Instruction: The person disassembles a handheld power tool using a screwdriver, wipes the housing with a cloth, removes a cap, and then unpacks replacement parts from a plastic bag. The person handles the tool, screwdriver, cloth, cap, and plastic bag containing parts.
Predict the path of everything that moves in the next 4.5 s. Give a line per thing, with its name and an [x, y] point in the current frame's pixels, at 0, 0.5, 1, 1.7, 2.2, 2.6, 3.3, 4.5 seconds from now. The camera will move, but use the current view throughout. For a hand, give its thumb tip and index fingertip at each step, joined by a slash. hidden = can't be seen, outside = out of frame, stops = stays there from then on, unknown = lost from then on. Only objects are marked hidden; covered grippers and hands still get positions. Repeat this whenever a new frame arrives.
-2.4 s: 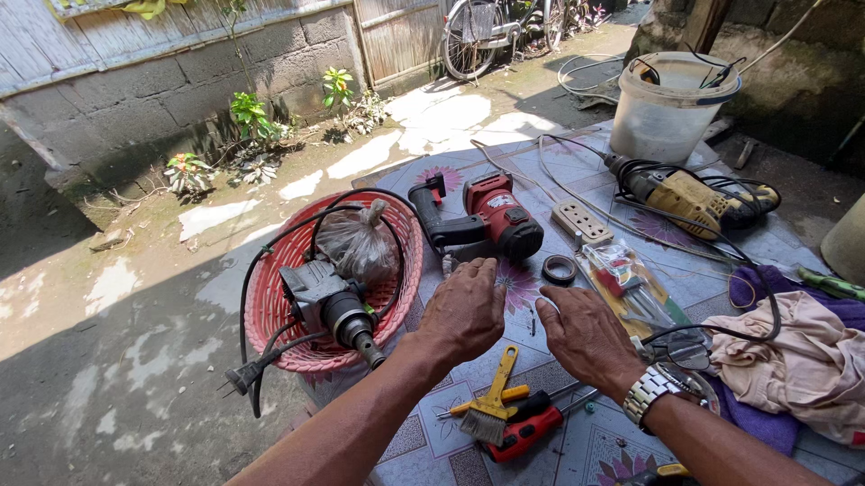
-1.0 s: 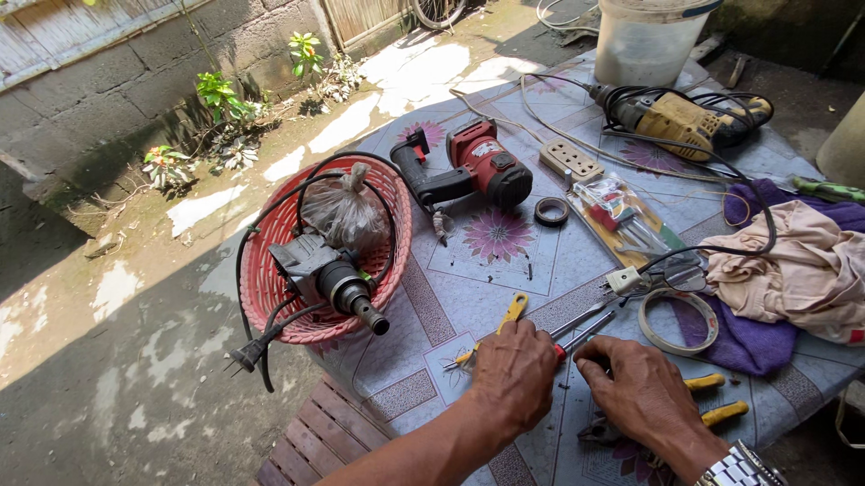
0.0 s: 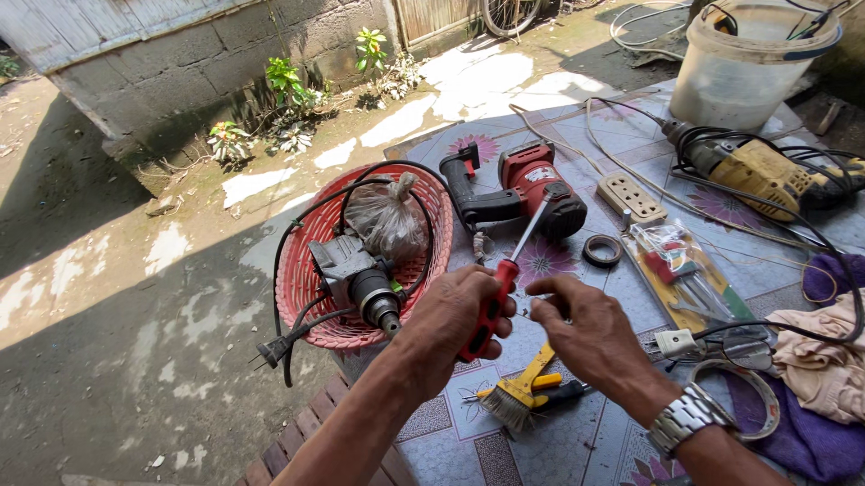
red-handled screwdriver: [504, 277] [415, 250] [374, 255] [286, 240] [474, 209] [479, 246] [481, 289] [477, 259]
silver and black drill gear housing: [357, 277] [357, 277] [356, 277] [412, 230] [618, 301] [587, 296] [570, 309] [579, 313]
left hand: [498, 282]/[512, 290] [423, 256]/[431, 276] [381, 249]/[391, 283] [317, 236]/[319, 262] [504, 211]/[496, 223] [499, 230]/[512, 259] [508, 292]/[507, 296] [459, 277]/[470, 259]
right hand: [530, 301]/[527, 289] [397, 308]/[397, 294] [369, 295]/[384, 313] [428, 201]/[417, 234] [645, 294]/[639, 312] [605, 344]/[616, 258] [596, 341]/[573, 273] [524, 304]/[547, 266]

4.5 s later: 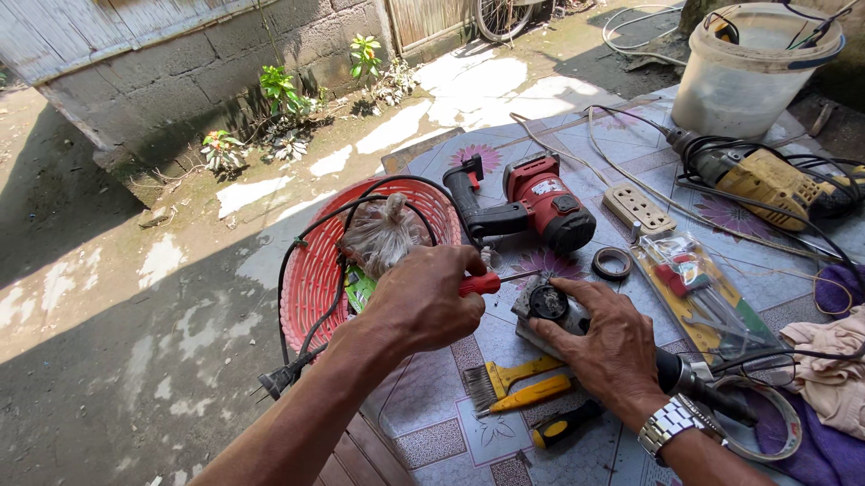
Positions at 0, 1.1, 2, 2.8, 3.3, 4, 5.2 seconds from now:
red-handled screwdriver: [484, 283] [522, 292] [551, 273] [548, 284] [546, 290] [557, 288] hidden
left hand: [467, 304]/[477, 283] [511, 305]/[486, 299] [520, 247]/[520, 248] [530, 281]/[525, 286] [531, 291]/[497, 302] [537, 282]/[529, 288] [538, 278]/[516, 284]

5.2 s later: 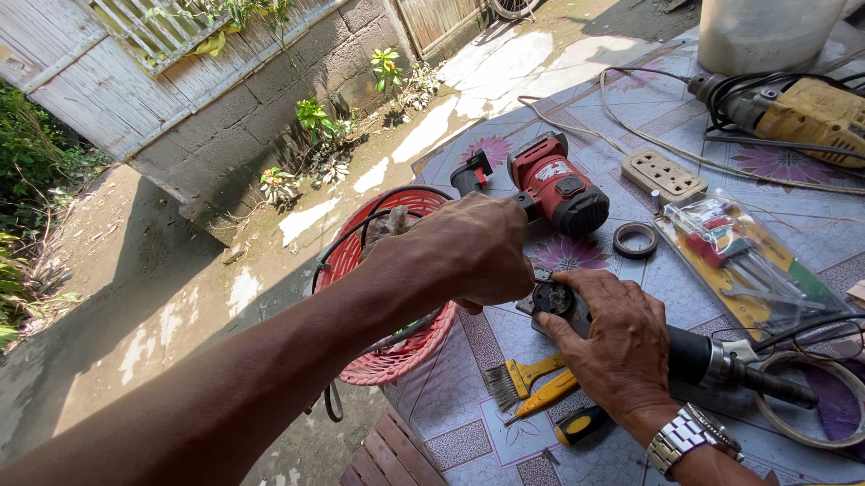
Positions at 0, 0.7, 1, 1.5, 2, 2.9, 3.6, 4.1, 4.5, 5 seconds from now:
red-handled screwdriver: hidden [475, 293] [487, 304] [482, 308] [486, 305] [484, 313] [477, 334] [461, 310] [479, 297] [477, 292]
left hand: [502, 276]/[485, 285] [469, 296]/[469, 312] [486, 301]/[480, 318] [479, 305]/[481, 324] [483, 302]/[486, 319] [481, 311]/[481, 326] [475, 335]/[476, 347] [457, 324]/[453, 317] [469, 314]/[455, 320] [460, 307]/[444, 323]

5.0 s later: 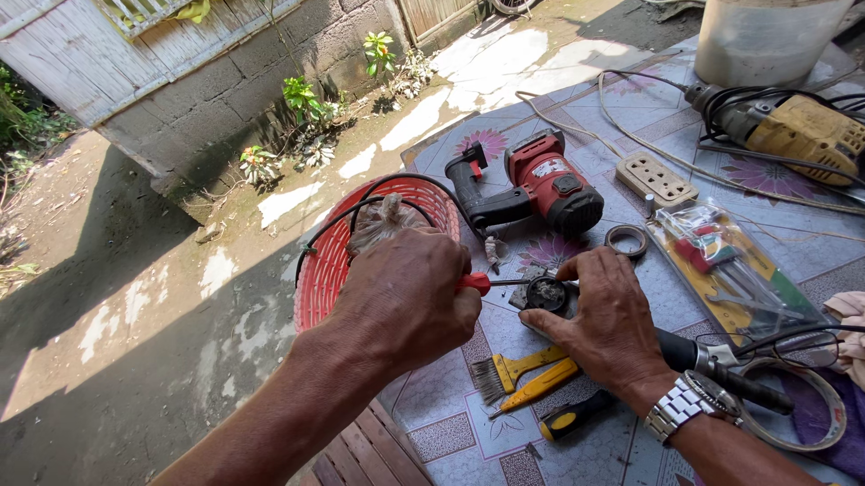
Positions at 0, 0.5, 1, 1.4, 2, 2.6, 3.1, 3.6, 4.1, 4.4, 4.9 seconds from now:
red-handled screwdriver: [476, 283] [458, 285] [460, 288] [476, 288] [496, 279] [514, 271] [485, 308] [510, 346] [510, 347] [494, 352] [500, 361]
silver and black drill gear housing: [584, 317] [578, 316] [579, 318] [581, 318] [588, 319] [580, 320] [585, 316] [619, 328] [602, 320] [586, 311] [595, 319]
left hand: [458, 297]/[439, 313] [450, 301]/[440, 300] [457, 299]/[443, 299] [466, 303]/[448, 305] [527, 244]/[519, 256] [485, 274]/[467, 277] [488, 310]/[472, 318] [504, 364]/[494, 343] [511, 379]/[513, 367] [479, 403]/[481, 391] [464, 410]/[471, 406]
right hand: [526, 318]/[559, 273] [520, 320]/[554, 269] [533, 320]/[547, 270] [528, 316]/[552, 275] [535, 319]/[555, 274] [526, 317]/[559, 280] [534, 310]/[561, 264] [821, 369]/[825, 357] [628, 353]/[635, 351] [612, 343]/[632, 318] [610, 353]/[637, 313]

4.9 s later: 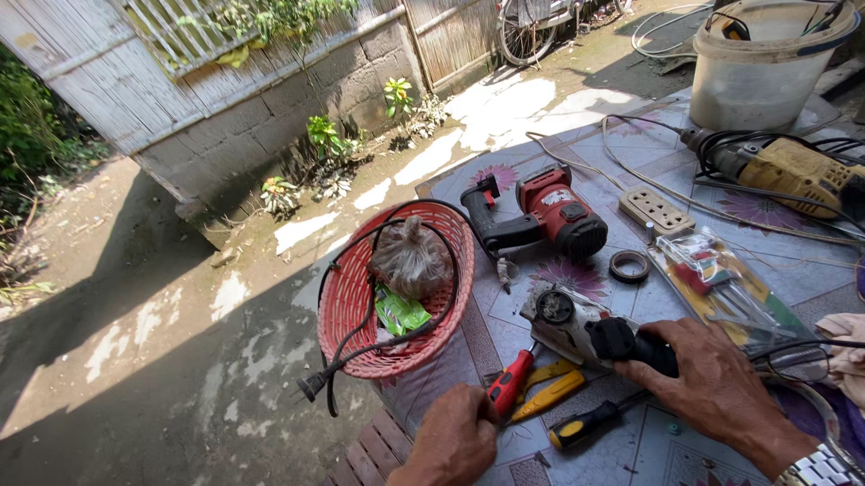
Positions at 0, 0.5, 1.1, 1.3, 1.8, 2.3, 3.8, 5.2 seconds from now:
silver and black drill gear housing: [604, 339] [616, 344] [610, 353] [615, 356] [620, 345] [620, 350] stops
purple cloth: [831, 412] [831, 412] [831, 412] [831, 412] [831, 412] outside [852, 335] [584, 304]
beige rag: [843, 351] [843, 351] [843, 351] [843, 351] [843, 351] [843, 351] outside [833, 416]
white masking tape roll: [800, 405] [800, 405] [800, 405] [800, 405] [800, 405] [800, 405] [743, 414] [738, 414]
left hand: [480, 424]/[486, 421] [455, 340]/[462, 342] [558, 349]/[551, 308] [551, 352]/[558, 310] [561, 357]/[560, 303] [556, 361]/[540, 327] [553, 370]/[564, 368] [485, 247]/[520, 237]
right hand: [619, 369]/[643, 333] [626, 377]/[658, 344] [625, 385]/[651, 348] [629, 385]/[660, 350] [711, 386]/[721, 363] [837, 400]/[844, 397] outside [775, 282]/[771, 295]

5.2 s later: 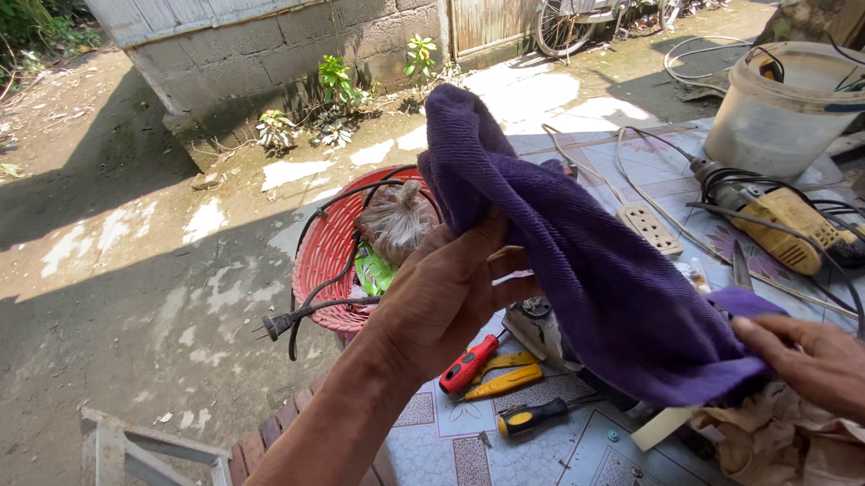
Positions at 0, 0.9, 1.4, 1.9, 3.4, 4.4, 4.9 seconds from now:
silver and black drill gear housing: [547, 333] [577, 334] [592, 334] [577, 344] [566, 349] [574, 346] [569, 315]
purple cloth: [595, 270] [492, 217] [558, 344] [534, 374] [519, 390] stops
left hand: [503, 208]/[536, 207] [287, 82]/[347, 77] [544, 296]/[526, 251] [548, 306]/[544, 286] [511, 295]/[499, 278] [501, 308]/[471, 305] [508, 316]/[477, 310]
right hand: [739, 318]/[730, 330] [664, 321]/[671, 305] [551, 361]/[576, 299] [559, 369]/[580, 328] [555, 367]/[575, 308] [554, 367]/[582, 309] [564, 333]/[602, 306]

